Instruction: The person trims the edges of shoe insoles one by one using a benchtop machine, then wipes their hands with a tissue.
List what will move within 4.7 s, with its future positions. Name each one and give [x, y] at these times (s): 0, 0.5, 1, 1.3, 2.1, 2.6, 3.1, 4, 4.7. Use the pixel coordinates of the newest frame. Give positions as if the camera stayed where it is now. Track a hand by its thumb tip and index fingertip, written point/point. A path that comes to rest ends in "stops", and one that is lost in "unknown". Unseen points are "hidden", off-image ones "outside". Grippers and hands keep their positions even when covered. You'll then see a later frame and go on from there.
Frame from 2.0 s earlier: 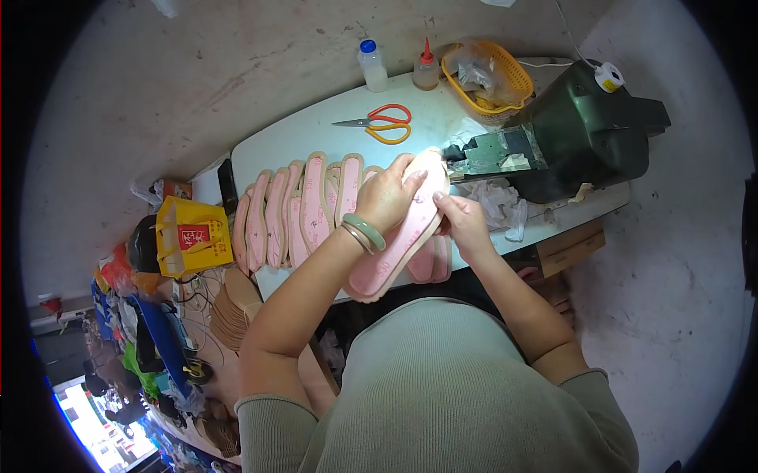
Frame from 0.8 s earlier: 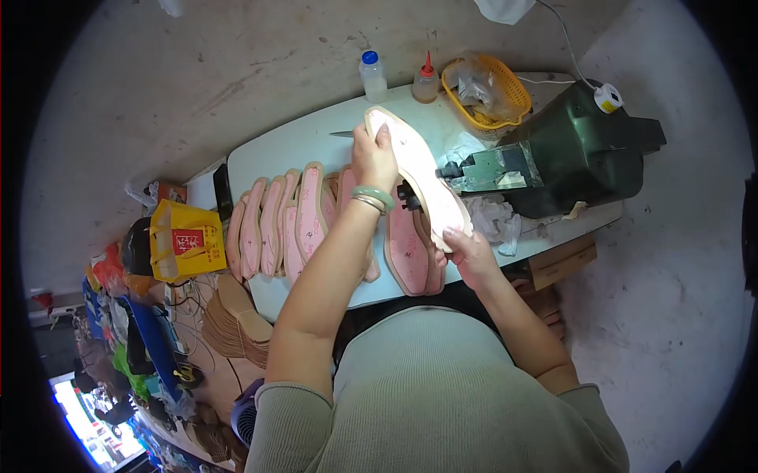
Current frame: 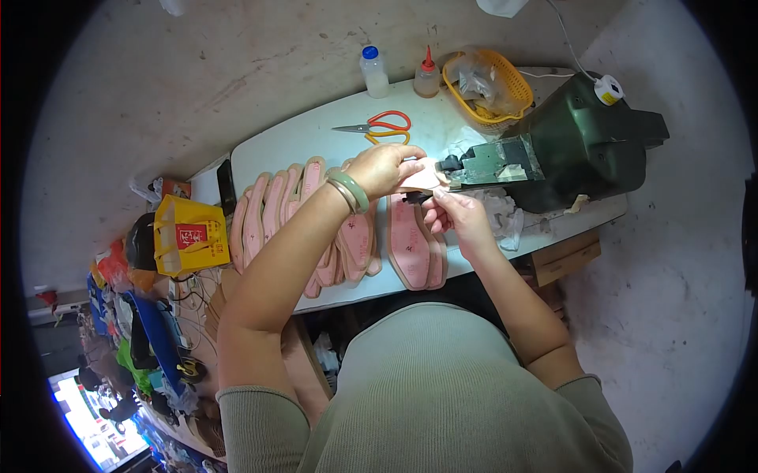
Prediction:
pink insole with tan edge: [373, 177] [425, 239] [383, 207] [360, 228] stops
pink insole with tan edge: [407, 236] [407, 236] [407, 236] [395, 232] [377, 246] [351, 253] [401, 215] [396, 160] [369, 175]
left hand: [418, 165]/[419, 159] [426, 171]/[415, 159] [381, 144]/[374, 134] [373, 196]/[358, 188] [388, 232]/[383, 241] [382, 241]/[389, 240] [417, 194]/[410, 182] [428, 177]/[428, 156] [410, 162]/[406, 151]
right hand: [438, 191]/[427, 205] [433, 250]/[422, 251] [427, 236]/[425, 227] [398, 277]/[392, 241] [409, 250]/[417, 225] [394, 243]/[395, 225] [430, 213]/[434, 193] [435, 201]/[426, 209] [433, 185]/[424, 195]

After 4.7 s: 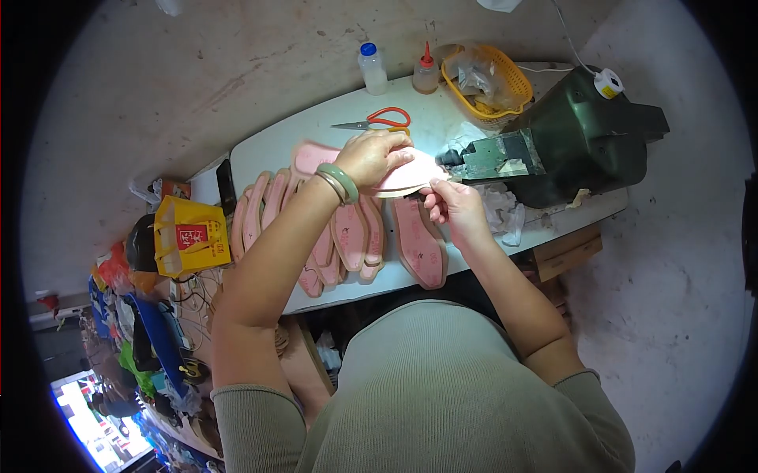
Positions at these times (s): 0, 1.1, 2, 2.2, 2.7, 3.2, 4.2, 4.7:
pink insole with tan edge: [370, 169] [428, 228] [425, 176] [421, 164] [381, 155] [376, 189] [426, 188] [349, 219]
left hand: [410, 157]/[406, 147] [428, 179]/[409, 160] [393, 125]/[381, 129] [394, 113]/[365, 99] [421, 162]/[421, 154] [417, 162]/[416, 155] [413, 127]/[403, 122] [355, 196]/[329, 167]
right hand: [434, 180]/[425, 191] [450, 194]/[436, 211] [453, 232]/[436, 231] [445, 208]/[433, 208] [431, 178]/[422, 193] [437, 191]/[426, 206] [441, 209]/[432, 211] [404, 253]/[413, 228]

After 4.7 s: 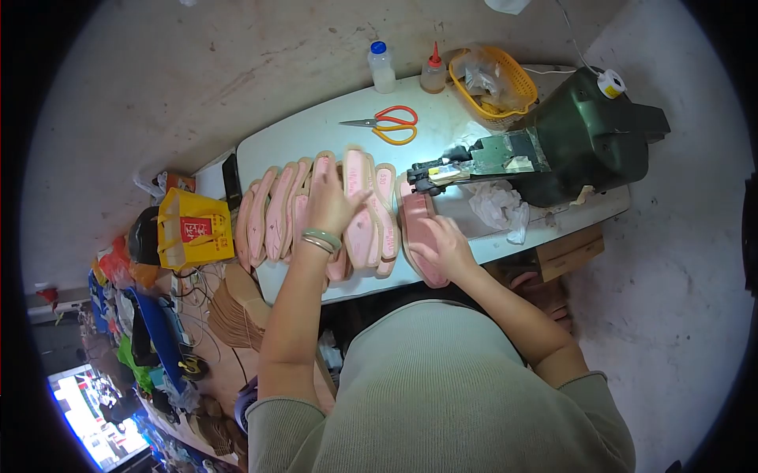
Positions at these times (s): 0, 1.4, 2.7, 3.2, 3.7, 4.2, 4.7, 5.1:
pink insole with tan edge: [418, 227] [429, 193] [387, 159] [391, 193] [427, 223] [436, 198] [430, 163] [404, 150]
left hand: [364, 190]/[339, 160] [425, 174]/[422, 167] [423, 155]/[421, 144] [425, 164]/[417, 159] [438, 171]/[424, 159] [421, 142]/[409, 141] [398, 110]/[386, 114] [433, 159]/[433, 147]
right hand: [411, 247]/[420, 222] [440, 198]/[438, 172] [441, 174]/[432, 186] [447, 182]/[440, 196] [453, 184]/[442, 198] [452, 206]/[447, 220] [457, 218]/[442, 216] [439, 174]/[428, 188]

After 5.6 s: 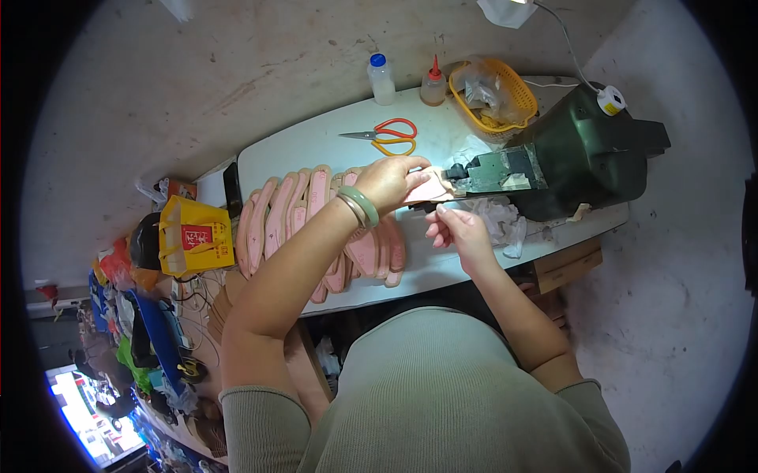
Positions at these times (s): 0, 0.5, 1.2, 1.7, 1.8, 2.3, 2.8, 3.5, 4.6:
pink insole with tan edge: [385, 189] [423, 239] [430, 200] [396, 232] [389, 238] [366, 257] [344, 230] stops
left hand: [426, 176]/[426, 169] [427, 184]/[418, 168] [423, 142]/[414, 137] [380, 240]/[381, 226] [355, 258]/[367, 237] [295, 304]/[318, 275] unknown
right hand: [441, 206]/[429, 220] [424, 274]/[413, 273] [436, 226]/[427, 224] [392, 274]/[386, 281] [386, 291]/[385, 297] [368, 330]/[366, 323] [375, 271]/[373, 256] outside [448, 428]/[433, 430]

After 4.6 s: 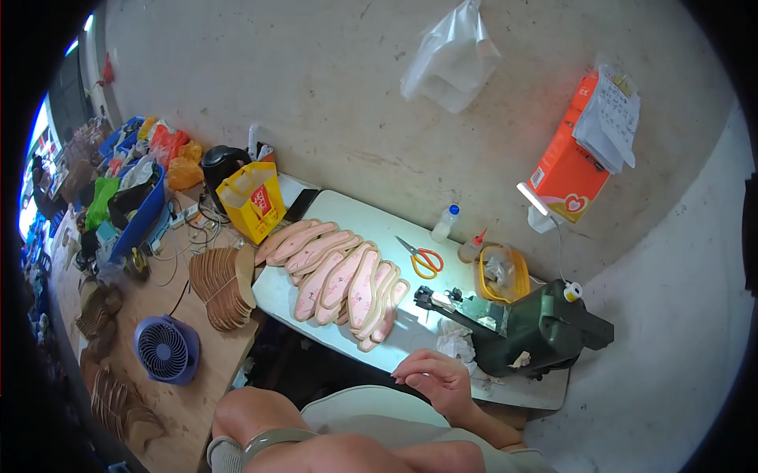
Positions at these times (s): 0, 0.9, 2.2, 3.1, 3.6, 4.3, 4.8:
white tissue: [540, 220] [540, 220] [540, 220] [540, 220] [540, 220] [533, 223] [469, 241]
right hand: [405, 380]/[397, 372] [407, 369]/[400, 363] [410, 371]/[403, 366] [418, 335]/[411, 330] [503, 230]/[499, 227] [523, 226]/[521, 226] [482, 258]/[479, 256]

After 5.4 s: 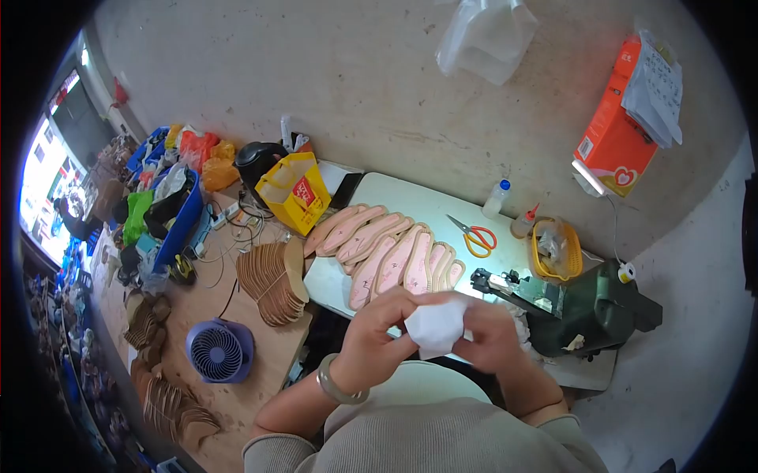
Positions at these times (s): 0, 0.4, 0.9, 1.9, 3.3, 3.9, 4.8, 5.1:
white tissue: [435, 326] [577, 434] [591, 452] hidden [400, 468] [594, 441] [567, 407] [491, 201]
right hand: [435, 348]/[435, 334] [530, 472]/[525, 461] outside [625, 401]/outside [549, 448]/outside [472, 435]/[534, 448] [602, 408]/[586, 418] [549, 219]/[534, 190]

